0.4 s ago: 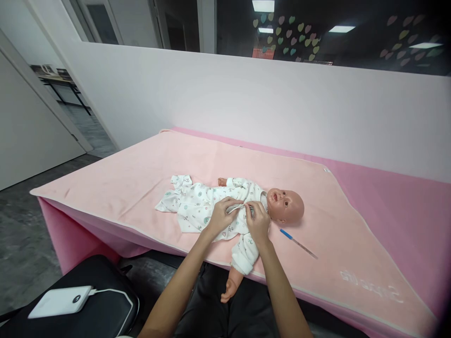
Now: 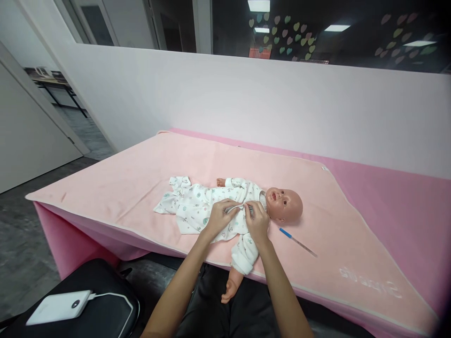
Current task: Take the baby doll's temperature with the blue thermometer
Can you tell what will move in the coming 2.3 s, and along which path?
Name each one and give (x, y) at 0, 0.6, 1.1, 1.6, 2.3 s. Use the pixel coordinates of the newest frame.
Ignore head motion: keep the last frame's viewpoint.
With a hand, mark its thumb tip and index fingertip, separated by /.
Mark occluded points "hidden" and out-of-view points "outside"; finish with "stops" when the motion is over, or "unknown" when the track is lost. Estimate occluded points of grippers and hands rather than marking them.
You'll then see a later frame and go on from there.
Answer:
left hand: (239, 208)/(245, 205) (234, 208)/(238, 202) (239, 208)/(243, 204) (226, 214)/(228, 204) (218, 212)/(223, 204)

